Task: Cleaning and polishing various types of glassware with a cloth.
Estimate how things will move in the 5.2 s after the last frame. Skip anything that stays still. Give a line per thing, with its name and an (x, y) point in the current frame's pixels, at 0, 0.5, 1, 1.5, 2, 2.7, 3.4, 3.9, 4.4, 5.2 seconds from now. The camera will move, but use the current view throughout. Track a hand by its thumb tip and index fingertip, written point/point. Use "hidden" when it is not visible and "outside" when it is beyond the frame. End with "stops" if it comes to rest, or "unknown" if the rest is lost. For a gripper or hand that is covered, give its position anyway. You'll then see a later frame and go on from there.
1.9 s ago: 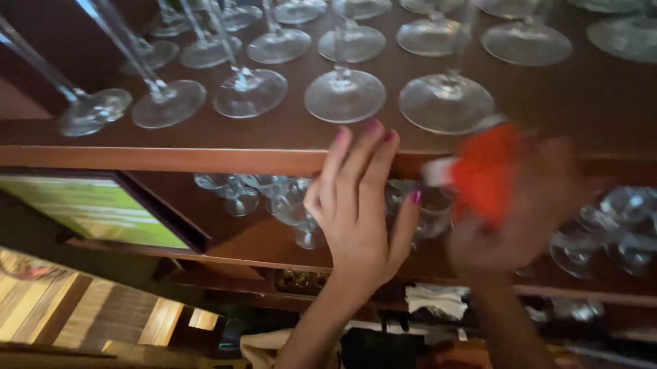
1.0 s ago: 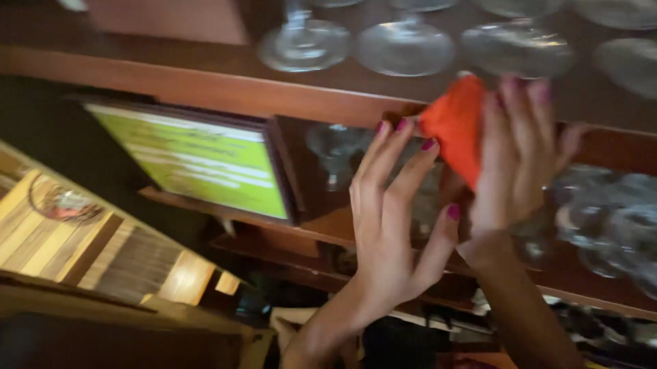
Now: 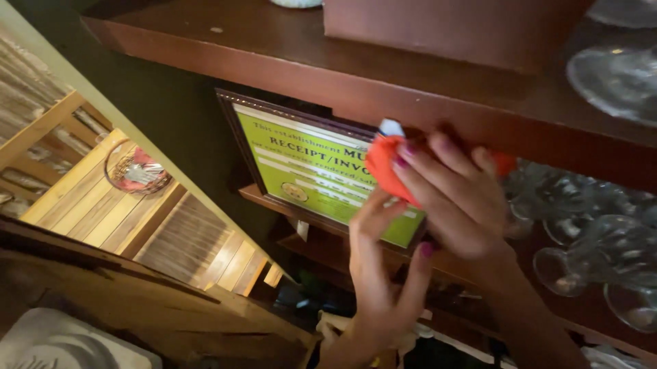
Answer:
orange and white cloth: (398, 167) (424, 152) (480, 191) (415, 291) (412, 342) outside outside outside outside (475, 344)
left hand: (423, 246)/(400, 202) (430, 243)/(413, 203) (429, 257)/(414, 225) (423, 332)/(393, 276) outside outside outside outside outside outside/(460, 353)
right hand: (415, 185)/(402, 160) (433, 173)/(424, 152) (473, 227)/(449, 209) (432, 299)/(426, 257) (424, 352)/(425, 311) outside outside outside outside (484, 359)/(494, 337)

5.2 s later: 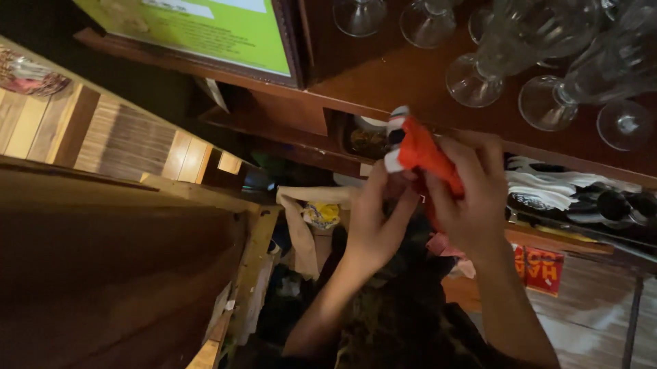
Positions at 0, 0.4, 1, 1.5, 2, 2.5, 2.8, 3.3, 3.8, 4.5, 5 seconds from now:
orange and white cloth: (423, 154) (418, 84) (424, 83) (383, 84) (376, 80) (406, 74) (366, 87) (392, 76) (383, 133) (425, 133) (393, 113)
left hand: (413, 191)/(410, 167) (405, 148)/(400, 127) (390, 118)/(385, 83) (359, 114)/(356, 92) (356, 123)/(356, 110) (357, 125)/(353, 112) (359, 127)/(356, 122) (362, 128)/(362, 120) (379, 141)/(376, 123) (413, 149)/(405, 134) (383, 153)/(383, 130)
right hand: (432, 168)/(440, 139) (419, 102)/(409, 72) (409, 106)/(412, 66) (379, 119)/(369, 77) (363, 102)/(358, 63) (399, 86)/(403, 56) (357, 99)/(356, 69) (387, 88)/(391, 60) (394, 148)/(391, 120) (434, 146)/(439, 117) (405, 130)/(410, 98)

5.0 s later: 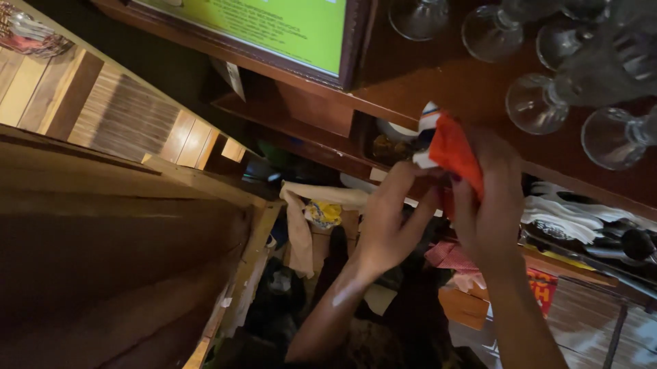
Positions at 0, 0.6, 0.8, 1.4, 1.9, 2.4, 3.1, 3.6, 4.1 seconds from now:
orange and white cloth: (450, 152) (455, 111) (460, 115) (418, 114) (484, 165) (592, 186) outside outside outside
left hand: (430, 197)/(435, 172) (431, 165)/(404, 104) (433, 172)/(407, 109) (383, 194)/(367, 145) (426, 198)/(433, 179) (570, 230)/(591, 210) outside outside outside
right hand: (460, 172)/(473, 138) (421, 138)/(436, 83) (433, 146)/(445, 98) (379, 127)/(389, 95) (466, 189)/(466, 165) (556, 208)/(592, 186) outside outside outside

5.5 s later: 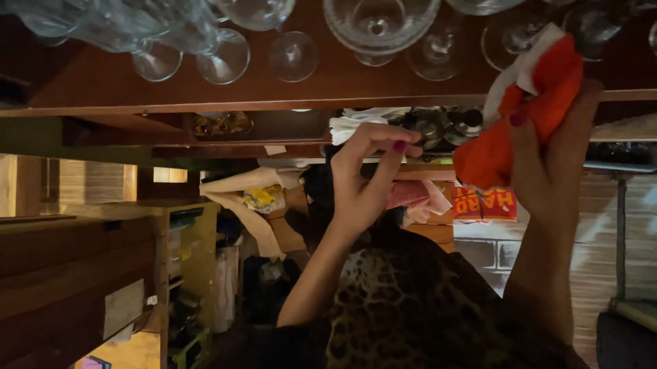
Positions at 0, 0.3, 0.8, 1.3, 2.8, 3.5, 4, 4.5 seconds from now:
orange and white cloth: (524, 113) (522, 101) (478, 95) (400, 104) (356, 191) (241, 229) (144, 193) (133, 214)
ribbed glass footed dessert cup: (380, 23) (380, 23) (380, 23) (380, 23) (264, 129) (124, 203) (91, 221) (82, 198)
left hand: (398, 144)/(406, 136) (378, 146)/(385, 136) (381, 134)/(376, 103) (359, 125)/(354, 84) (336, 169)/(271, 99) (233, 202)/(167, 175) (196, 209)/(136, 185) (189, 201)/(130, 183)
right hand: (522, 118)/(563, 77) (521, 106)/(552, 72) (483, 115)/(491, 81) (399, 124)/(411, 47) (349, 185)/(348, 160) (231, 241)/(223, 209) (164, 202)/(118, 166) (146, 228)/(131, 215)

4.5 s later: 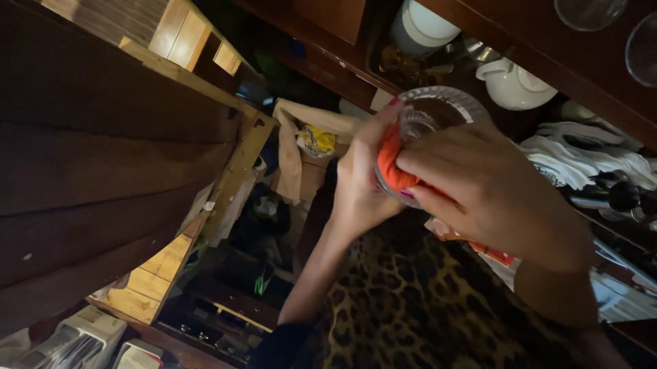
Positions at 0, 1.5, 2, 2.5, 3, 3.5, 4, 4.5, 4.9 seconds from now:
orange and white cloth: (398, 166) (450, 115) (462, 116) (512, 161) (499, 111) (475, 118) (477, 76) (443, 105) (436, 97)
ribbed glass footed dessert cup: (431, 133) (438, 142) (436, 144) (440, 133) (457, 157) (420, 109) (422, 86) (412, 99) (417, 101)
left hand: (430, 173)/(387, 110) (440, 194)/(421, 88) (450, 198)/(424, 87) (447, 196)/(416, 85) (459, 217)/(426, 95) (444, 172)/(388, 66) (442, 145)/(447, 106) (422, 123)/(420, 109) (411, 139)/(420, 128)
right hand: (406, 194)/(403, 169) (450, 160)/(447, 129) (464, 153)/(466, 118) (505, 196)/(502, 157) (548, 115)/(507, 91) (446, 134)/(485, 80) (466, 100)/(480, 67) (449, 109)/(460, 66) (455, 89)/(448, 76)

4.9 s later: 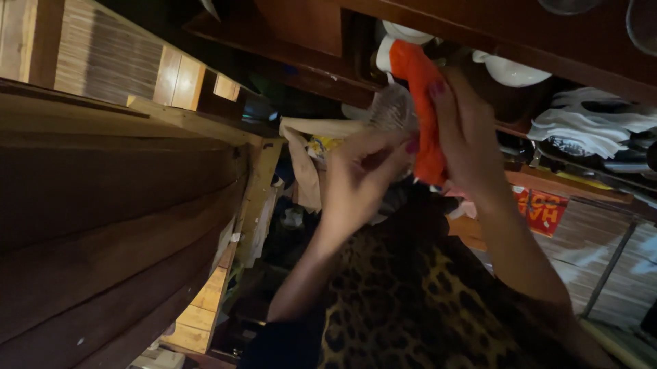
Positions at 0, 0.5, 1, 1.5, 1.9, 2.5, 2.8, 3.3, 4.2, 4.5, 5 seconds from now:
orange and white cloth: (419, 103) (389, 113) (427, 75) (408, 145) (438, 92) (422, 103) (442, 120) (425, 111) (409, 108) (391, 123) (406, 138)
ribbed glass footed dessert cup: (398, 118) (392, 92) (410, 119) (395, 93) (392, 110) (375, 107) (385, 123) (370, 111) (378, 132) (373, 139) (375, 152)
left hand: (401, 152)/(408, 139) (373, 123)/(384, 121) (418, 152)/(426, 129) (350, 119)/(365, 97) (400, 157)/(408, 134) (392, 160)/(398, 140) (405, 170)/(409, 152) (410, 123)/(401, 108) (385, 156)/(385, 145) (373, 146)/(378, 130) (381, 154)/(368, 152)
right hand: (436, 93)/(427, 79) (386, 148)/(406, 100) (444, 90)/(438, 62) (391, 159)/(418, 156) (436, 77)/(455, 35) (418, 105)/(437, 58) (423, 118)/(414, 75) (410, 123)/(425, 88) (398, 105)/(389, 75) (381, 139)/(376, 99) (394, 144)/(389, 122)

